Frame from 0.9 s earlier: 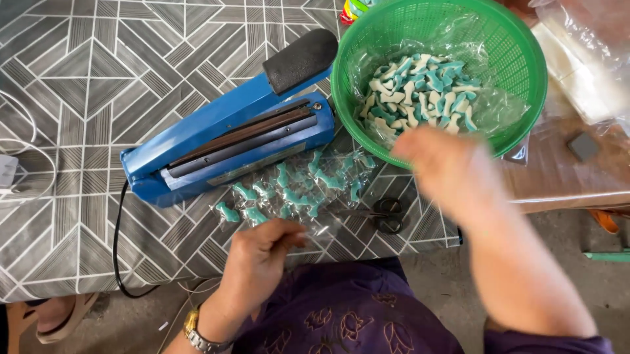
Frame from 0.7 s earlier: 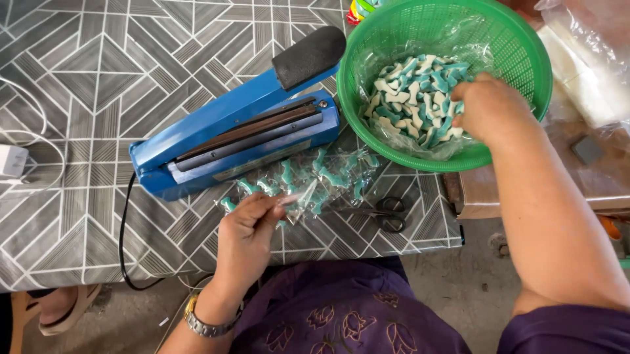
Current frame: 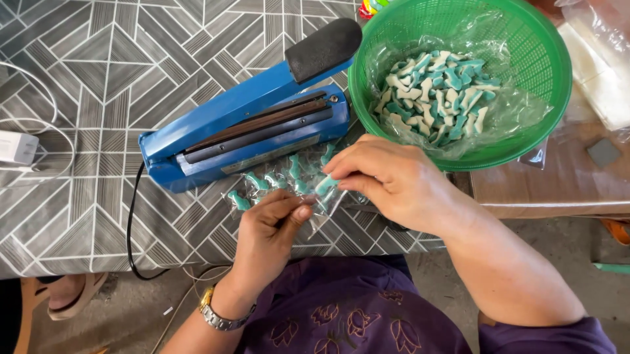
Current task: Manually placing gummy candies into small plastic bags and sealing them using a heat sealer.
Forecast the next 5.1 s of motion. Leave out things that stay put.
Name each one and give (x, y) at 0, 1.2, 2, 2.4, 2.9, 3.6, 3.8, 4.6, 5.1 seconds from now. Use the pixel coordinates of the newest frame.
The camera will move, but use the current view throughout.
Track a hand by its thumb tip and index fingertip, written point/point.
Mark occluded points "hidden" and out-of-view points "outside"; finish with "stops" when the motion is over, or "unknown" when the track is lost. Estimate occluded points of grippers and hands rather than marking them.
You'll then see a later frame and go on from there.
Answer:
blue and white gummy candy: (326, 185) (311, 205) (313, 211) (312, 210) (307, 211) (303, 222) (315, 223) (302, 213) (300, 219)
small clear plastic bag: (321, 208) (313, 224) (333, 184) (343, 183) (361, 192) (353, 211) (322, 216) (253, 166) (267, 200)
left hand: (310, 209)/(316, 205) (317, 208)/(312, 211) (315, 227)/(307, 192) (315, 228)/(300, 189) (305, 223)/(283, 187) (303, 232)/(297, 200) (312, 228)/(308, 219) (295, 199)/(293, 202) (292, 211)/(256, 182)
right hand: (339, 182)/(335, 177) (305, 196)/(300, 204) (326, 213)/(327, 176) (320, 204)/(323, 195) (320, 204)/(322, 197) (311, 217)/(319, 207) (309, 216)/(315, 206) (309, 218)/(312, 220) (312, 226)/(314, 234)

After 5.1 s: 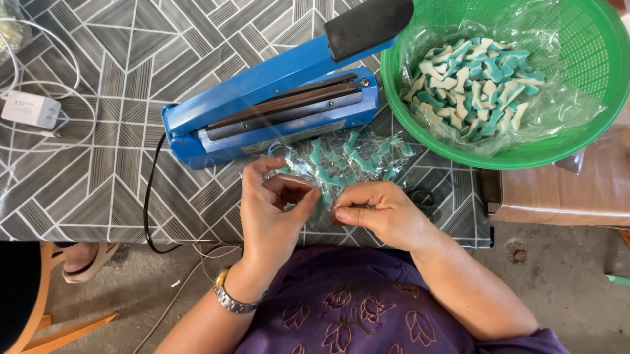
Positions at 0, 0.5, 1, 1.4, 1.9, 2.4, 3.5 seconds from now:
blue and white gummy candy: (323, 205) (324, 206) (328, 170) (408, 138) (337, 153) (300, 138) (299, 122)
small clear plastic bag: (290, 182) (284, 154) (318, 138) (381, 149) (329, 128) (297, 104) (291, 102)
left hand: (316, 195)/(281, 163) (318, 193)/(293, 155) (324, 182)/(298, 151) (330, 186)/(323, 169) (326, 181)/(313, 180) (301, 149)/(295, 135) (289, 139)/(288, 130)
right hand: (334, 212)/(336, 221) (329, 202)/(329, 193) (339, 173)/(353, 162) (427, 129)/(430, 135) (340, 154)/(332, 121) (330, 112)/(323, 99) outside

